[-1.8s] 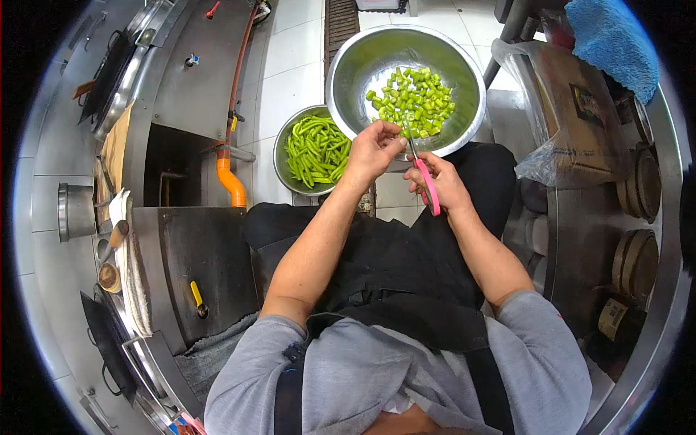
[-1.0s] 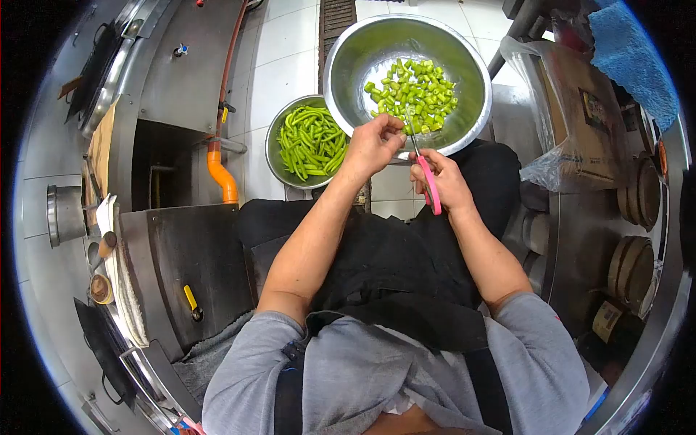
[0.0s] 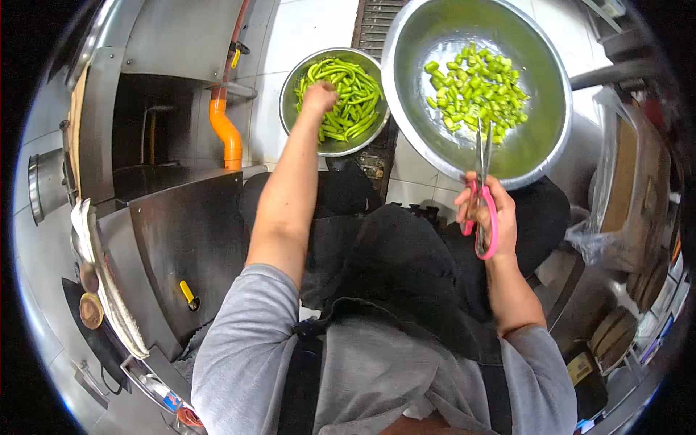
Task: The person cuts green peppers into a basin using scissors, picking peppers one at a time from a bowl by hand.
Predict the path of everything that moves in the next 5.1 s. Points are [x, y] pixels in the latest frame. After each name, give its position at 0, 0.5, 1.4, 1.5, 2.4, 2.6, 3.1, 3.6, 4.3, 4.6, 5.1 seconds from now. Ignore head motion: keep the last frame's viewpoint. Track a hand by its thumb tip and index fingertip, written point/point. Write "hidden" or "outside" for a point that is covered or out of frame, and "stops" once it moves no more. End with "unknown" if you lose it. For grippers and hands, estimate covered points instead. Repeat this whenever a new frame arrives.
pink-handled scissors: [482, 190] [488, 186] [483, 221] [485, 209] [477, 190] [488, 186] [483, 196] [474, 203] [472, 206] [479, 192] [470, 200]
green pepper: hidden hidden [351, 65] [425, 96] [447, 114] [464, 134] [469, 143] [461, 120] [464, 128] [465, 143] [464, 143]
left hand: [334, 96]/[332, 89] [367, 121]/[371, 116] [313, 63]/[309, 67] [386, 78]/[375, 78] [426, 97]/[412, 94] [445, 125]/[431, 117] [448, 129]/[438, 122] [444, 116]/[433, 112] [449, 133]/[445, 121] [455, 148]/[453, 135] [458, 146]/[453, 133]
right hand: [472, 208]/[468, 176] [485, 211]/[475, 182] [464, 239]/[474, 202] [464, 226]/[476, 189] [465, 194]/[465, 176] [474, 188]/[474, 172] [467, 202]/[468, 181] [465, 206]/[464, 190] [459, 212]/[462, 191] [467, 195]/[466, 186] [457, 209]/[459, 188]

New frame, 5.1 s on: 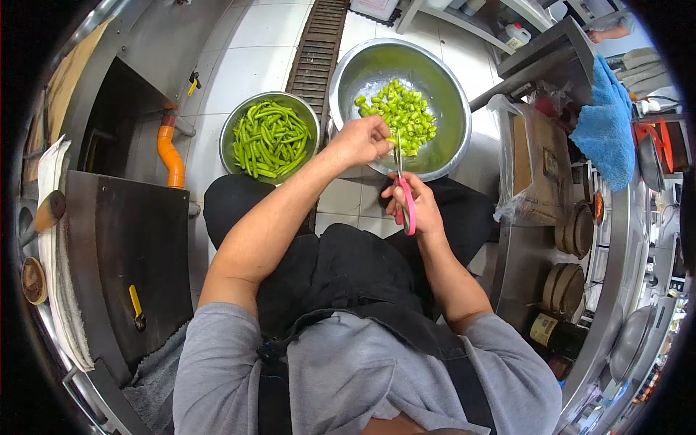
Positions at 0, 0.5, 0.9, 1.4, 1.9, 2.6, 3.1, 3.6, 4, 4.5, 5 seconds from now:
pink-handled scissors: [401, 182] [403, 180] [402, 183] [403, 176] [405, 178] [462, 155] [465, 140] [463, 156] [418, 175] [407, 176] [409, 176]
thin green pepper: hidden hidden hidden hidden hidden hidden hidden [283, 70] [392, 119] [379, 127] [383, 133]
left hand: [387, 144]/[383, 136] [381, 140]/[377, 131] [391, 143]/[386, 136] [390, 146]/[388, 140] [380, 132]/[380, 120] [268, 159]/[264, 160] [272, 138]/[265, 142] [277, 81]/[270, 80] [370, 123]/[362, 116] [364, 133]/[355, 126] [373, 140]/[364, 131]
right hand: [393, 187]/[390, 177] [393, 184]/[393, 179] [395, 187]/[391, 176] [392, 180]/[391, 172] [395, 182]/[394, 178] [460, 154]/[455, 147] [463, 140]/[459, 139] [456, 161]/[460, 146] [407, 181]/[410, 167] [397, 181]/[397, 174] [399, 181]/[398, 175]

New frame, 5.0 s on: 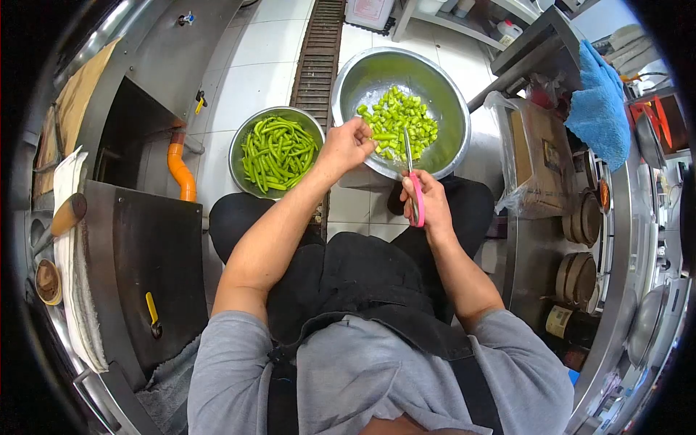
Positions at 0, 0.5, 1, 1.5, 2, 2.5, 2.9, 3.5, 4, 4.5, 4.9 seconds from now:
pink-handled scissors: [412, 176] [408, 177] [405, 177] [406, 178] [478, 175] [474, 156] [475, 165] [478, 195] [432, 203] [477, 175] [467, 166]
thin green pepper: [385, 137] [392, 145] [394, 148] hidden hidden hidden hidden hidden hidden hidden hidden
left hand: [376, 145]/[367, 137] [384, 153]/[378, 145] [386, 156]/[383, 148] [385, 149]/[385, 138] [260, 147]/[258, 147] [276, 153]/[270, 155] [263, 155]/[264, 160] [284, 142]/[282, 140] [281, 141]/[280, 144] [241, 160]/[243, 163] [248, 153]/[245, 149]
right hand: [404, 181]/[402, 177] [400, 181]/[398, 178] [397, 182]/[395, 177] [399, 181]/[398, 177] [472, 169]/[469, 163] [473, 154]/[471, 151] [472, 164]/[471, 154] [472, 195]/[469, 183] [425, 210]/[422, 195] [474, 172]/[473, 165] [467, 158]/[466, 163]

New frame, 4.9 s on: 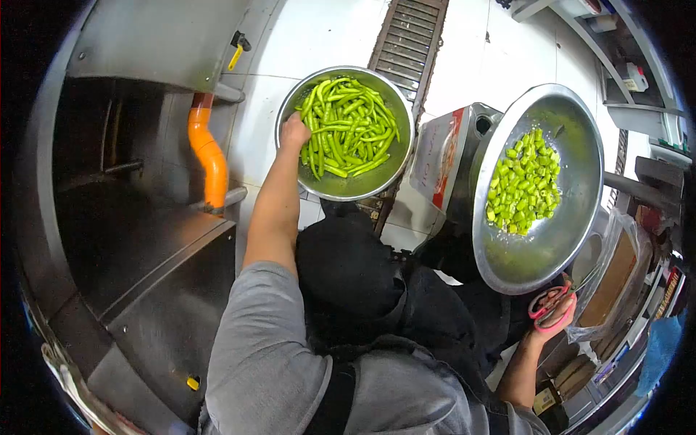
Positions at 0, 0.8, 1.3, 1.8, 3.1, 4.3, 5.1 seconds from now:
pink-handled scissors: [567, 296] [548, 340] [555, 320] [528, 316] [519, 318] [514, 317] [512, 314]
long curved green pepper: hidden [579, 218] [561, 309] [543, 273] [521, 281] [519, 287] [518, 280]
left hand: [303, 124]/[300, 116] [534, 262]/[536, 231] [538, 324]/[537, 310] [518, 291]/[517, 275] [511, 294]/[508, 274] [510, 301]/[518, 276] [504, 291]/[514, 271]
right hand: [573, 296]/[566, 283] [547, 343]/[555, 321] [552, 326]/[550, 309] [523, 321]/[521, 310] [513, 322]/[512, 314] [507, 323]/[507, 310] [502, 324]/[505, 302]

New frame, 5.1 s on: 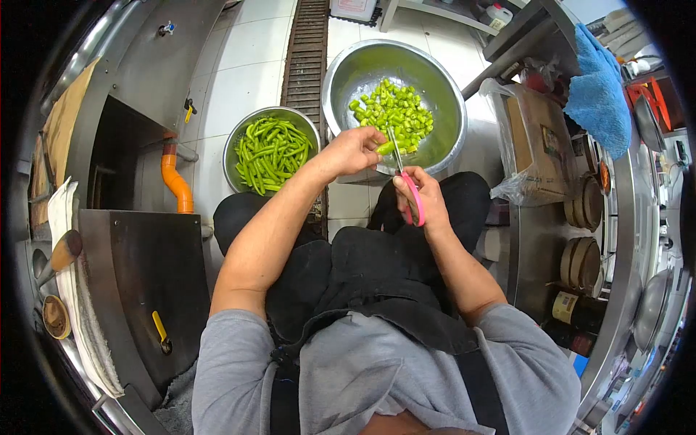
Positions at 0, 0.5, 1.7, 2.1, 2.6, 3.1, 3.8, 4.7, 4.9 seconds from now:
pink-handled scissors: [403, 175] [401, 176] [399, 174] [412, 174] [431, 161] [425, 143] [406, 184] [404, 173] [403, 176]
green pepper: hidden hidden hidden hidden hidden hidden [300, 92] [368, 117] [377, 122]
left hand: [379, 158]/[381, 145] [387, 152]/[383, 142] [383, 145]/[379, 140] [328, 97]/[328, 79] [265, 160]/[261, 162] [277, 149]/[270, 148] [290, 81]/[277, 73] [358, 115]/[345, 113] [366, 121]/[357, 119]
right hand: [394, 180]/[397, 175] [394, 181]/[396, 175] [392, 179]/[393, 173] [406, 175]/[407, 170] [428, 159]/[428, 154] [426, 143]/[426, 144] [407, 185]/[399, 182] [396, 175]/[400, 176] [396, 176]/[398, 174]

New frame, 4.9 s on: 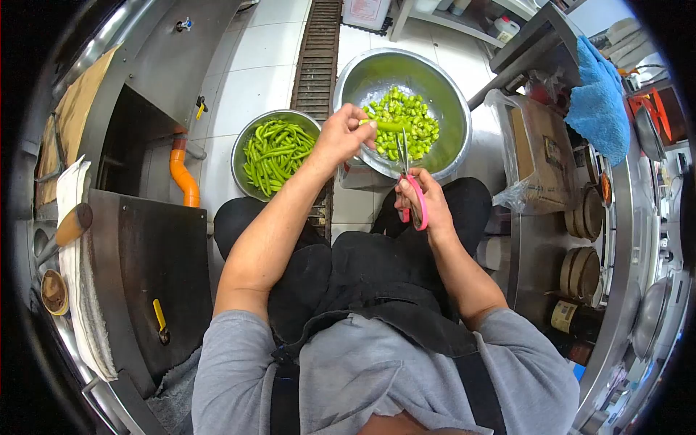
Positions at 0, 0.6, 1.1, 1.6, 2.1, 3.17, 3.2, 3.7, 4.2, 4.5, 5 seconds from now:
pink-handled scissors: [409, 179] [410, 182] [413, 178] [412, 177] [409, 178] [445, 175] [452, 176] [471, 176] [466, 169] [466, 170] [465, 178]
green pepper: [386, 126] [386, 128] [393, 147] [392, 139] [391, 145] hidden hidden hidden hidden hidden hidden
left hand: [375, 125]/[367, 123] [373, 130]/[367, 125] [382, 150]/[379, 144] [384, 149]/[380, 146] [385, 150]/[381, 144] [326, 100]/[324, 87] [315, 96]/[313, 85] [284, 177]/[280, 179] [289, 162]/[282, 157] [287, 164]/[284, 159] [265, 83]/[267, 84]
right hand: [402, 179]/[404, 178] [403, 183]/[406, 180] [405, 180]/[407, 180] [404, 181]/[406, 177] [399, 183]/[402, 180] [441, 173]/[441, 169] [448, 172]/[449, 167] [467, 175]/[468, 172] [461, 170]/[465, 168] [461, 170]/[464, 168] [463, 181]/[461, 175]

